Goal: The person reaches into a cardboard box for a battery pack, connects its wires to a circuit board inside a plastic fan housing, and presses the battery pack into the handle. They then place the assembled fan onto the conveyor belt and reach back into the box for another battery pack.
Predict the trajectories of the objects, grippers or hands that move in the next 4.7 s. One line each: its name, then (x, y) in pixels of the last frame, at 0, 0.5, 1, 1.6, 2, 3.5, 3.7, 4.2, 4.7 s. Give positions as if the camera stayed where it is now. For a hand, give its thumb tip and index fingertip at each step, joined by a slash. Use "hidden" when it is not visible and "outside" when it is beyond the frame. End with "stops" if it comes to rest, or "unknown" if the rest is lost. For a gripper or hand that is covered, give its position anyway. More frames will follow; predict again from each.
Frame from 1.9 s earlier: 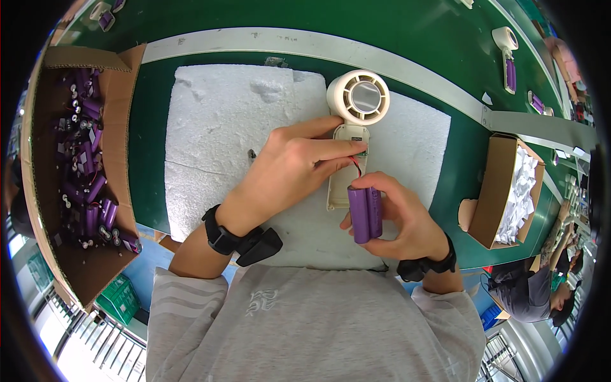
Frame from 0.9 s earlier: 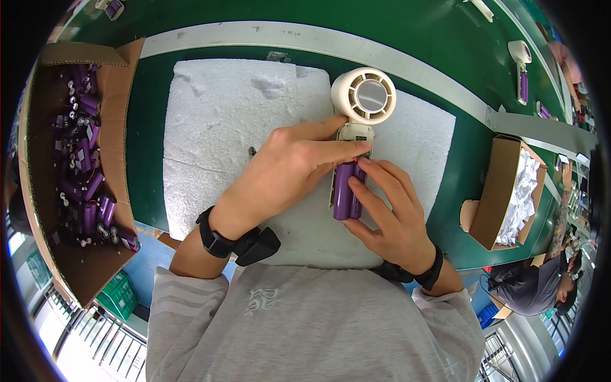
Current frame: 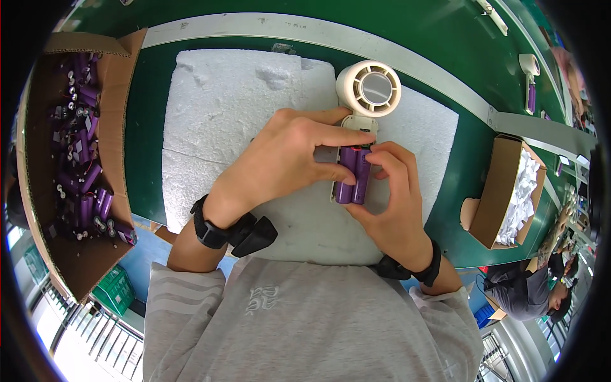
cream handheld fan housing: (362, 120) (356, 118) (377, 71) (444, 1) stops
purple battery pack: (352, 175) (347, 165) (370, 109) (448, 22) stops
cream handheld fan housing: (493, 15) (493, 15) (493, 15) (504, 19) (506, 29) (400, 178) (399, 182) (396, 147) (397, 147)
purple battery pack: hidden hidden hidden hidden hidden (344, 139) (446, 170) (409, 178) (407, 190)
small green circuit board: hidden hidden hidden hidden hidden hidden (367, 192) (362, 155) (366, 164)
left hand: (343, 174)/(368, 135) (341, 171)/(367, 132) (354, 151)/(377, 99) (352, 136)/(367, 101) (319, 90)/(319, 50) (274, 186)/(275, 121) (372, 199)/(398, 163) (361, 174)/(371, 151) (364, 179)/(374, 159)
right hand: (347, 200)/(367, 156) (346, 196)/(359, 151) (366, 144)/(381, 93) (496, 15)/(509, 8) (497, 32)/(504, 31) (429, 203)/(395, 166) (428, 151)/(421, 134) (388, 159)/(401, 150) (382, 173)/(392, 166)

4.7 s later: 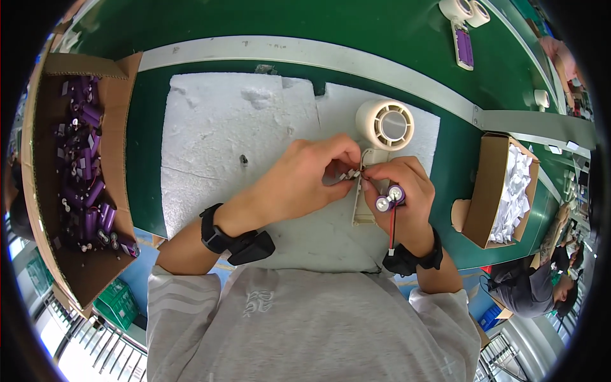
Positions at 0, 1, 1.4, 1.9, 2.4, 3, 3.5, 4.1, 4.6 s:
purple battery pack: (390, 197) (383, 198) (416, 189) (397, 198) (393, 199) (389, 201) hidden hidden (394, 196)
small green circuit board: (349, 175) (350, 182) (345, 180) (342, 180) (349, 181) (358, 181) (349, 164) (355, 165) (360, 169)
left hand: (348, 189)/(356, 169) (349, 188)/(367, 185) (349, 188)/(363, 184) (349, 187)/(356, 182) (359, 180)/(357, 177) (353, 175)/(357, 175) (344, 180)/(364, 158) (347, 181)/(358, 162) (345, 182)/(368, 163)
right hand: (367, 182)/(373, 175) (366, 187)/(375, 183) (386, 179)/(403, 163) (398, 179)/(389, 181) (366, 183)/(367, 171) (362, 189)/(365, 177) (360, 187)/(358, 176) (362, 186)/(360, 175) (369, 186)/(371, 172)

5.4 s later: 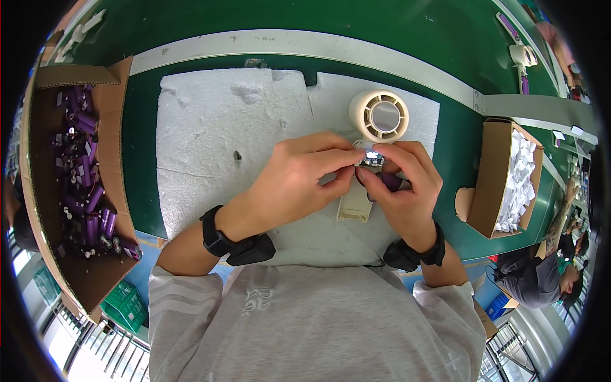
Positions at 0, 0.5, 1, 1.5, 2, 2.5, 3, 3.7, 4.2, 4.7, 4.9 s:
cream handheld fan housing: (369, 149) (369, 149) (369, 149) (369, 149) (369, 150) (354, 123) (353, 127) (354, 123) (351, 126) (340, 128) (346, 125)
purple battery pack: (390, 181) (390, 179) (395, 189) (396, 189) (399, 187) (386, 162) (382, 169) stops
small green circuit board: (371, 159) (372, 158) (367, 166) (368, 163) (372, 169) (353, 138) (352, 142) (354, 140) (350, 140) (338, 142) (344, 140)
left hand: (344, 170)/(364, 153) (346, 167)/(361, 156) (343, 171)/(368, 148) (349, 166)/(368, 149) (345, 168)/(377, 158) (333, 149)/(359, 131) (332, 154)/(357, 135) (335, 150)/(361, 137) (330, 152)/(356, 136) (323, 153)/(343, 133) (326, 153)/(347, 132)
right hand: (365, 171)/(377, 146) (365, 167)/(376, 145) (372, 173)/(376, 161) (372, 171)/(376, 160) (371, 178)/(382, 151) (398, 164)/(399, 151) (392, 183)/(398, 176) (397, 180)/(401, 175) (396, 178)/(400, 173) (495, 148)/(493, 134) (388, 168)/(396, 138)

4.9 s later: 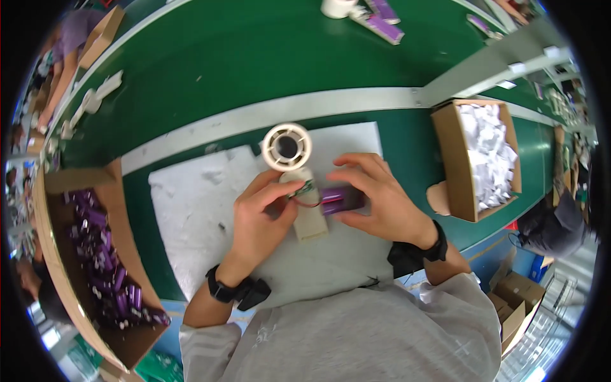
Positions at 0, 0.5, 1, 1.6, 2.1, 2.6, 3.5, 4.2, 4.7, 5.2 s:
cream handheld fan housing: (296, 177) (294, 177) (294, 176) (289, 178) (285, 178) (290, 177) (284, 178) (283, 179) (279, 177) (263, 215)
purple battery pack: (342, 200) (349, 230) (346, 239) (325, 249) (324, 230) (325, 221) (329, 219) (334, 217) (335, 211) (334, 192)
small green circuit board: (302, 188) (307, 188) (313, 186) (314, 186) (312, 186) hidden hidden hidden hidden hidden
left hand: (292, 203)/(300, 181) (299, 205)/(306, 181) (306, 205)/(310, 180) (305, 205)/(310, 182) (299, 205)/(310, 181) (300, 205)/(312, 182) (307, 216)/(312, 181) (312, 222)/(313, 181) (315, 218)/(314, 178) (316, 210)/(318, 170)
right hand: (345, 198)/(341, 172) (349, 246)/(320, 200) (357, 272)/(311, 215) (332, 265)/(304, 232) (335, 253)/(317, 223) (332, 245)/(318, 220) (327, 241)/(339, 222) (334, 237)/(339, 221) (329, 237)/(323, 197) (331, 231)/(313, 195)

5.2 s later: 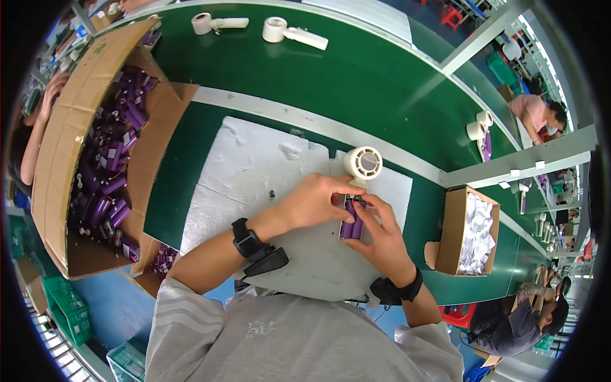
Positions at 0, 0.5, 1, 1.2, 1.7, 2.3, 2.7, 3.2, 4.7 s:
cream handheld fan housing: (358, 185) (369, 147) (462, 137) stops
purple battery pack: (352, 220) (369, 172) (462, 147) stops
cream handheld fan housing: (290, 33) (290, 33) (290, 33) (301, 38) (257, 39) (317, 69) (430, 199) (434, 236) (368, 200)
cream handheld fan housing: (217, 24) (217, 24) (217, 24) (217, 24) (217, 24) (283, 59) (410, 170) hidden (430, 215)
left hand: (347, 221)/(364, 191) (358, 201)/(372, 167) (361, 197)/(367, 181) (362, 204)/(356, 200) (367, 200)/(354, 196) (362, 165)/(334, 173) (208, 85)/(204, 84) (127, 144)/(120, 129) (344, 221)/(351, 206)
right hand: (347, 244)/(353, 207) (372, 188)/(382, 152) (378, 80)/(382, 52) (339, 55)/(336, 34) (287, 37)/(280, 27) (357, 84)/(354, 69) (438, 206)/(445, 190) (423, 234)/(431, 224) (366, 215)/(375, 204)

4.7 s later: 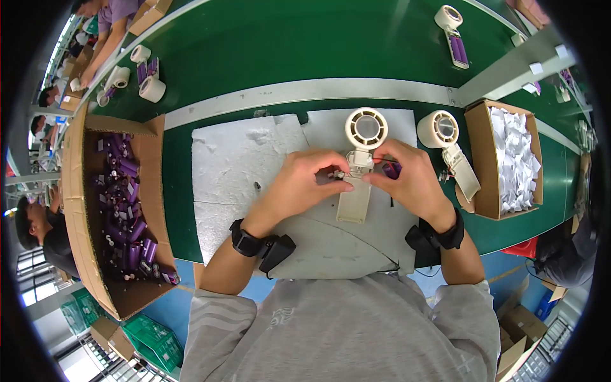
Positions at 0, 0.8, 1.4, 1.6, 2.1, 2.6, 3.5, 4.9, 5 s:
purple battery pack: (391, 169) (387, 187) (384, 195) (384, 195) (395, 178) (400, 190) (395, 187) stops
small green circuit board: (337, 175) (346, 182) (349, 172) (343, 181) (341, 180) (349, 181) (349, 183) (346, 173) (345, 173)
left hand: (347, 187)/(348, 168) (344, 194)/(353, 176) (340, 192)/(353, 185) (348, 188)/(354, 179) (347, 187)/(351, 178) (357, 189)/(352, 180) (347, 193)/(354, 180) (341, 189)/(346, 167) (341, 187)/(346, 166)
right hand: (371, 172)/(376, 158) (364, 191)/(364, 182) (368, 192)/(364, 184) (367, 189)/(364, 183) (370, 178)/(374, 164) (374, 182)/(375, 173) (364, 188)/(361, 176) stops

